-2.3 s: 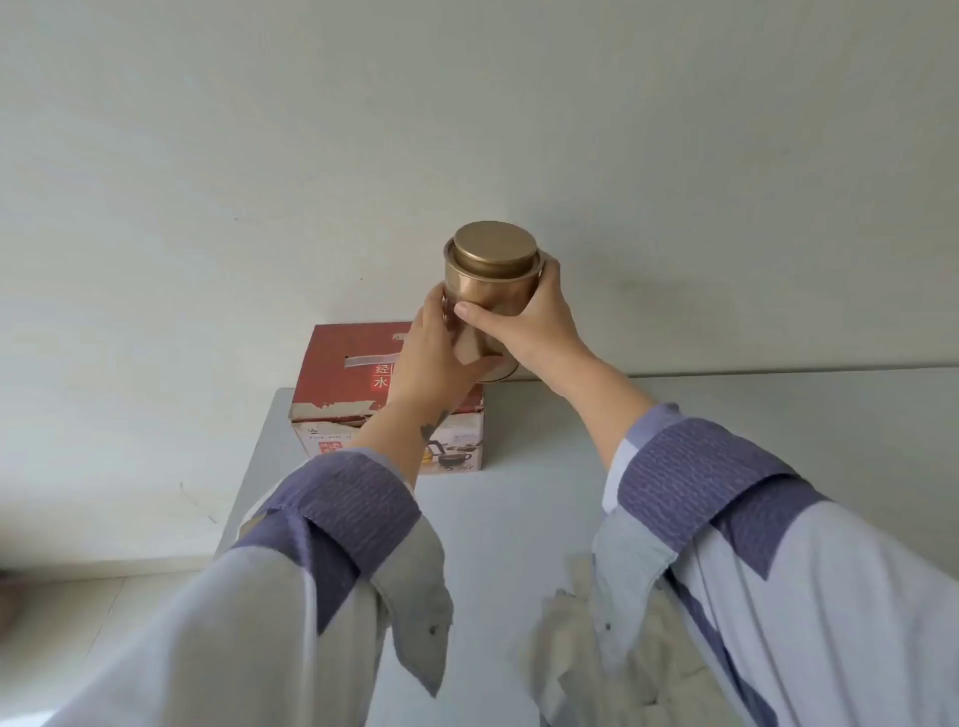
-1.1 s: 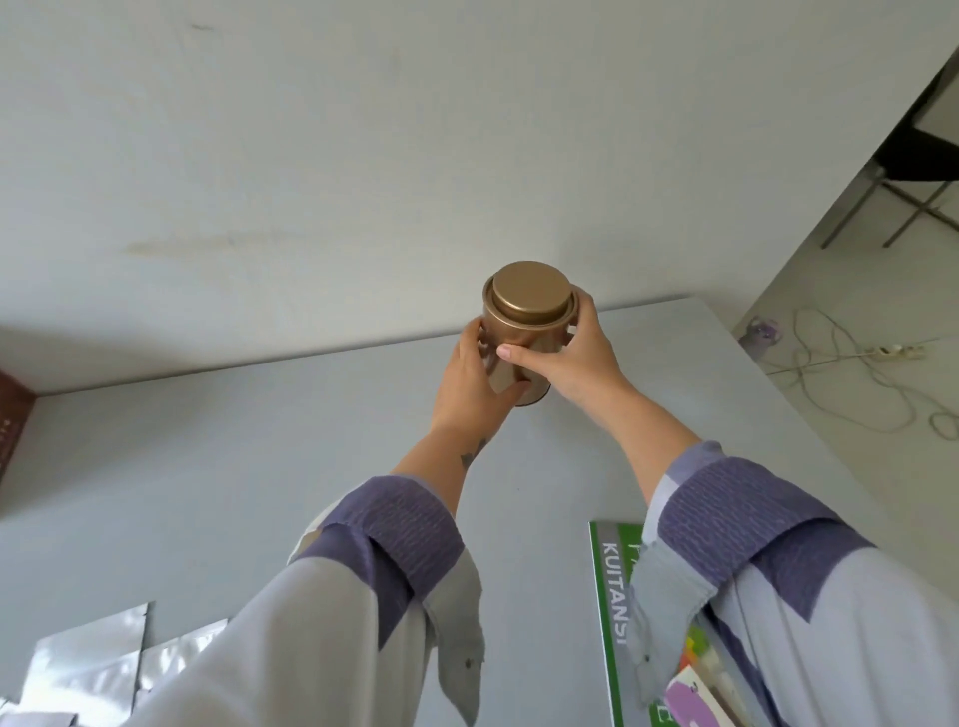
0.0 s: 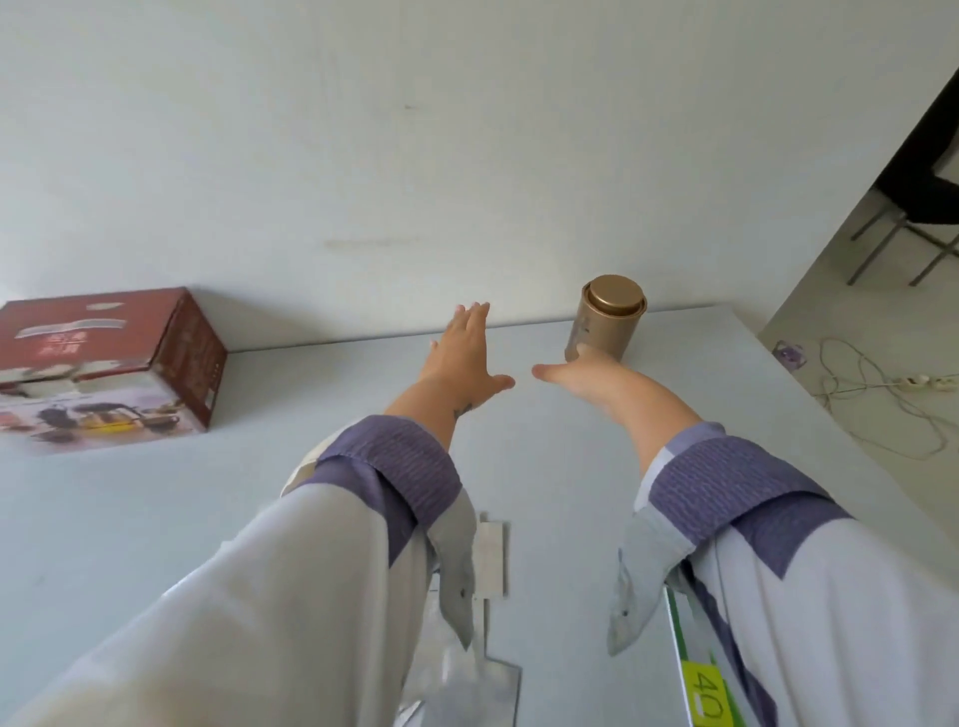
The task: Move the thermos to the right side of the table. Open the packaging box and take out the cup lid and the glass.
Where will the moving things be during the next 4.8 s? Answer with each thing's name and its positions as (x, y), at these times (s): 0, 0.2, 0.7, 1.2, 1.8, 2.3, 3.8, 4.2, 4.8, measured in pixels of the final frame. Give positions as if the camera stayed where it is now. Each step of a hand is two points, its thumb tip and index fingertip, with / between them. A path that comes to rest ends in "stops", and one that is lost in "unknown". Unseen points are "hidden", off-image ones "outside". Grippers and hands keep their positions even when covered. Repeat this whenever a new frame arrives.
red cardboard packaging box: (108, 364) (108, 364) (108, 364) (164, 372) (156, 374) (112, 458) (89, 500) (79, 518) (146, 484)
left hand: (510, 377)/(480, 299) (376, 413)/(336, 322) (67, 405)/outside outside outside outside outside outside outside
right hand: (534, 365)/(578, 353) (417, 374)/(475, 349) (156, 367)/(221, 340) (133, 329)/(186, 336) (120, 345)/(122, 363) (26, 464)/(52, 470) outside outside outside

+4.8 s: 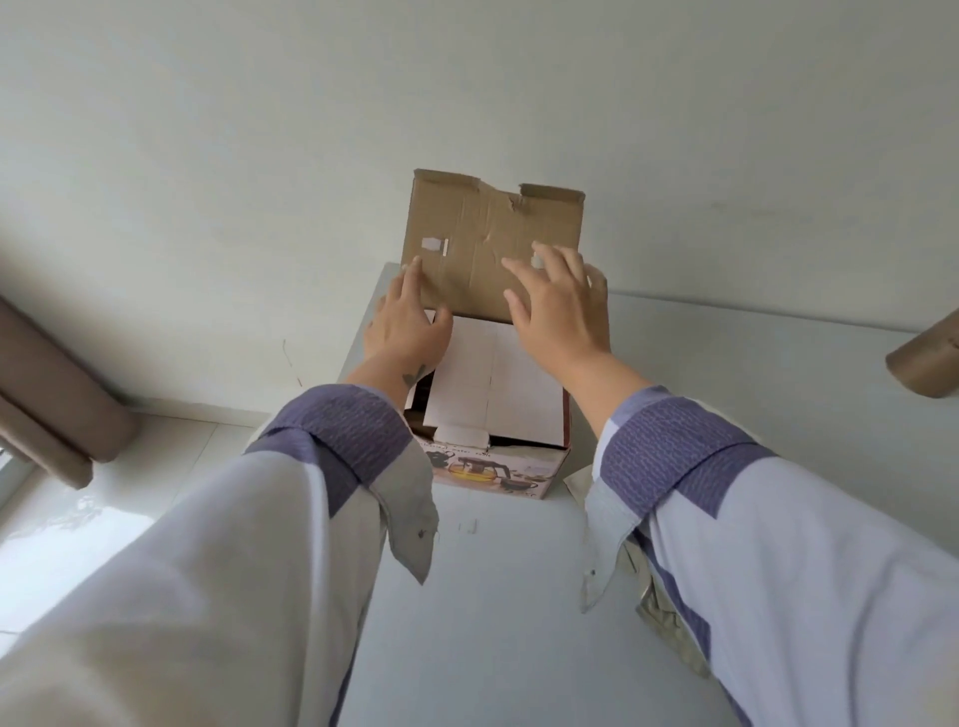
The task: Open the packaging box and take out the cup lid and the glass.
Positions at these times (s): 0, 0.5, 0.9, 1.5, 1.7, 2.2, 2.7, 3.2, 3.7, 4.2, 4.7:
red cardboard packaging box: (487, 382) (477, 395) (472, 381) (475, 389) (470, 385) (472, 385) (474, 385) (477, 387) (474, 385) (466, 388) (465, 382)
left hand: (441, 300)/(414, 252) (415, 320)/(413, 296) (384, 379)/(390, 329) (414, 392)/(388, 348) (411, 392)/(389, 348) (415, 389)/(390, 347) (415, 388)/(388, 345) (417, 391)/(388, 344) (414, 388)/(388, 347) (328, 384)/(352, 336) (379, 392)/(408, 394)
right hand: (514, 290)/(509, 260) (472, 328)/(492, 308) (419, 385)/(472, 329) (626, 322)/(603, 296) (670, 361)/(661, 352) (578, 438)/(564, 431) (530, 367)/(556, 348) (486, 390)/(522, 343) (485, 387)/(521, 335) (483, 407)/(525, 352) (481, 407)/(525, 354)

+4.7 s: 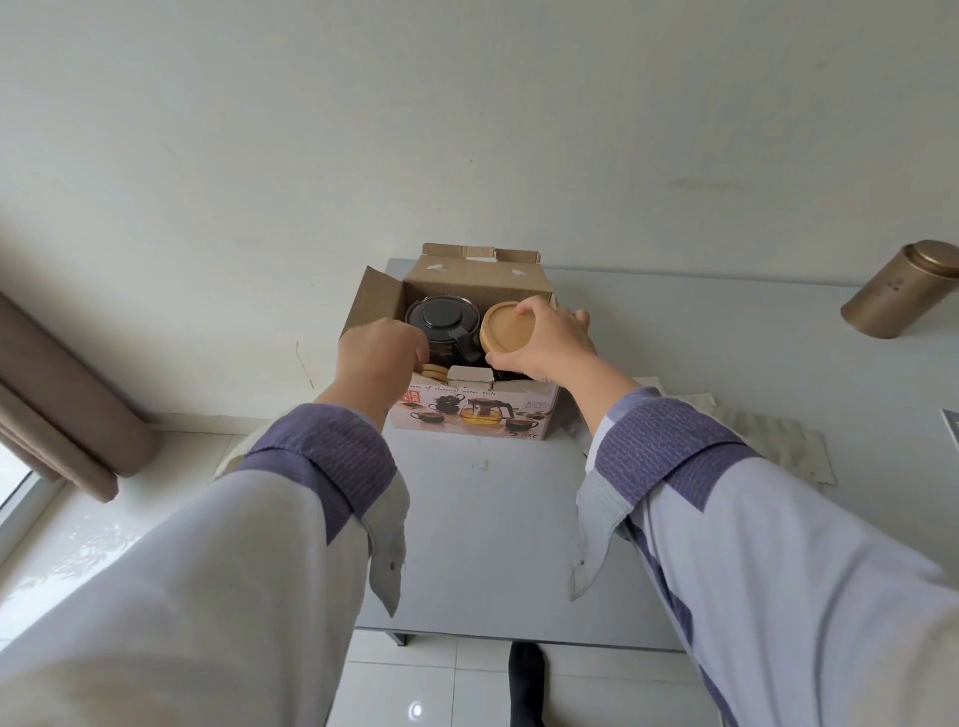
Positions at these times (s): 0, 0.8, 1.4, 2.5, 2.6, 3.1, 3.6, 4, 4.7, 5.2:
round wooden cup lids: (509, 330) (509, 332) (542, 302) (723, 297) (719, 300) (708, 294) (718, 295) stops
round wooden cup lids: (432, 370) (438, 369) (444, 322) (640, 293) (637, 293) (646, 290) stops
left hand: (397, 345)/(422, 348) (427, 351)/(430, 355) (427, 286)/(418, 282) (625, 287)/(621, 308) (621, 288)/(621, 310) (627, 286)/(613, 302) (633, 252)/(612, 258) (525, 282)/(512, 276) (463, 352)/(400, 324) (467, 353)/(403, 327)
right hand: (485, 351)/(518, 309) (486, 357)/(516, 311) (515, 334)/(550, 277) (709, 310)/(729, 281) (705, 311)/(724, 285) (695, 308)/(714, 279) (669, 299)/(676, 267) (571, 321)/(570, 301) (489, 369)/(531, 350) (495, 355)/(532, 331)

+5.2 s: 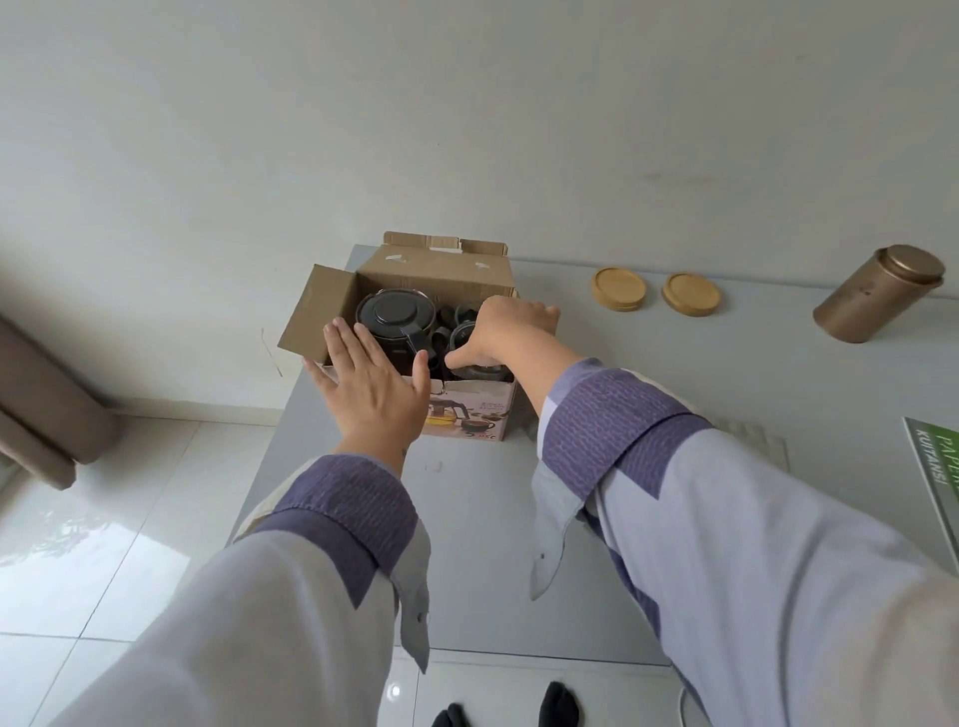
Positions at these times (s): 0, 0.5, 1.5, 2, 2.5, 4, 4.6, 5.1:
glass cup with black holder: (475, 351) (585, 297) (627, 322) (633, 333) stops
glass cup with black holder: (469, 315) (469, 315) (469, 315) (475, 311) (472, 305) (698, 338) stops
left hand: (417, 351)/(351, 322) (540, 329)/(498, 293) (546, 324)/(502, 285) (474, 348)/(412, 302) (471, 349)/(411, 300) (547, 346)/(509, 297) (469, 334)/(422, 281) (436, 356)/(376, 303)
right hand: (447, 354)/(489, 329) (558, 292)/(616, 269) (588, 314)/(618, 283) (465, 324)/(490, 285) (458, 324)/(490, 284) (668, 347)/(727, 331) (504, 313)/(516, 266) (471, 351)/(484, 332)

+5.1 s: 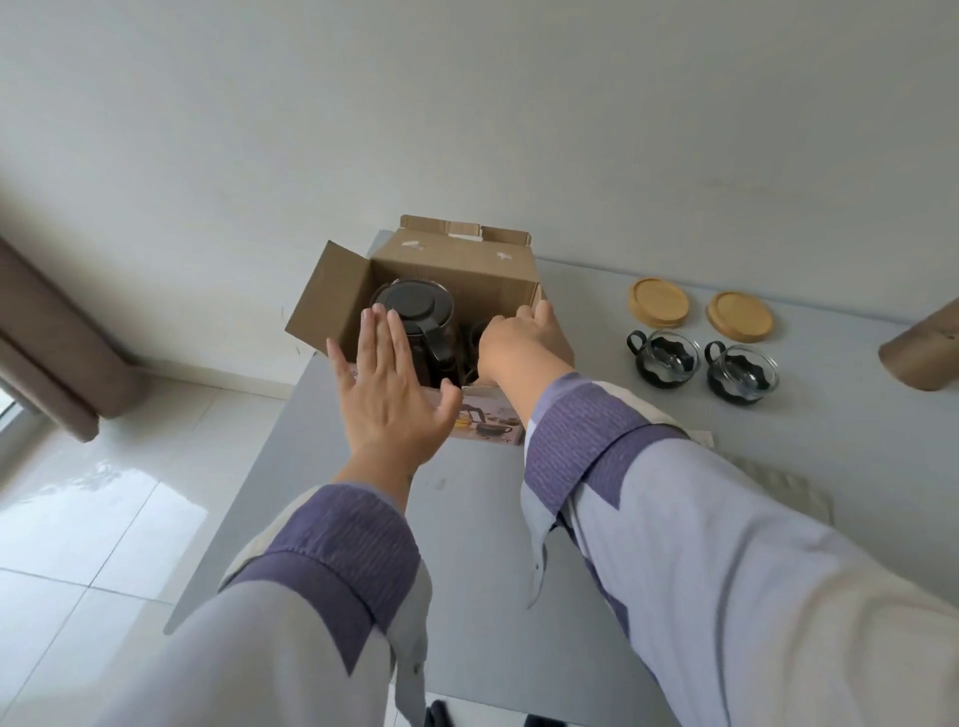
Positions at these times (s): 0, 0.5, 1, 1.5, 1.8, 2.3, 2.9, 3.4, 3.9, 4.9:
glass cup with black holder: (495, 367) (488, 360) (530, 310) (750, 388) (795, 420) (792, 430) stops
glass cup with black holder: (481, 342) (481, 342) (481, 342) (481, 342) (481, 342) (481, 342) (481, 342) (486, 342) (482, 338) (718, 385)
left hand: (448, 369)/(387, 305) (447, 374)/(389, 307) (471, 352)/(439, 294) (550, 364)/(535, 315) (550, 369)/(533, 323) (552, 371)/(534, 330) (521, 353)/(485, 306) (466, 351)/(416, 292) (467, 356)/(417, 294) (606, 400)/(589, 338)
right hand: (487, 364)/(504, 343) (481, 377)/(495, 334) (503, 328)/(529, 266) (715, 402)/(779, 380) (757, 424)/(827, 417) (756, 434)/(828, 425) (578, 345)/(624, 299) (497, 345)/(498, 306) (491, 343)/(501, 300) (673, 404)/(728, 362)

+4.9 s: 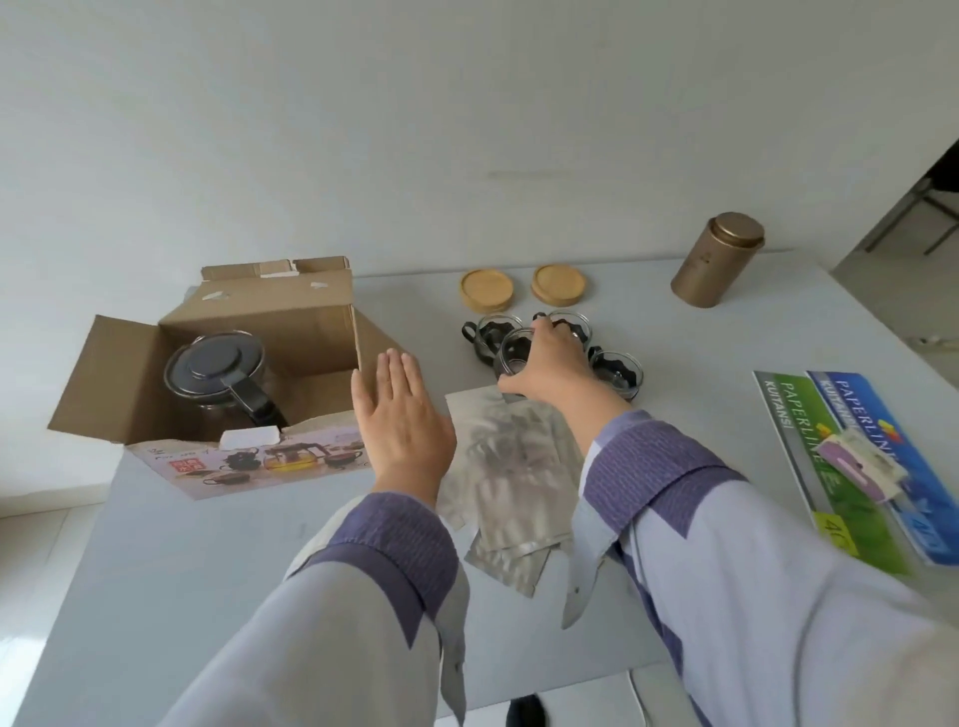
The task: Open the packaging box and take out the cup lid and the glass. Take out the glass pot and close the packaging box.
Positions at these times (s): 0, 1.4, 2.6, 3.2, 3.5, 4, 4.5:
glass cup with black holder: (520, 355) (539, 386) (514, 384) (514, 384) (514, 384) (514, 384) hidden
glass teapot with black lid and handle: (219, 378) (219, 378) (229, 371) (246, 323) (334, 241) (416, 259) (420, 276)
pile of silver foil pouches: (509, 480) (509, 522) (496, 541) stops
left hand: (433, 397)/(402, 344) (531, 465)/(506, 416) (191, 391)/(146, 361) (185, 326)/(184, 309) (273, 238)/(278, 216) (395, 239)/(374, 239) (395, 265)/(398, 268)
right hand: (498, 381)/(536, 330) (518, 400)/(542, 340) (255, 395)/(277, 395) (268, 334)/(289, 334) (365, 259)/(374, 267) (439, 275)/(451, 276) (432, 297)/(445, 302)

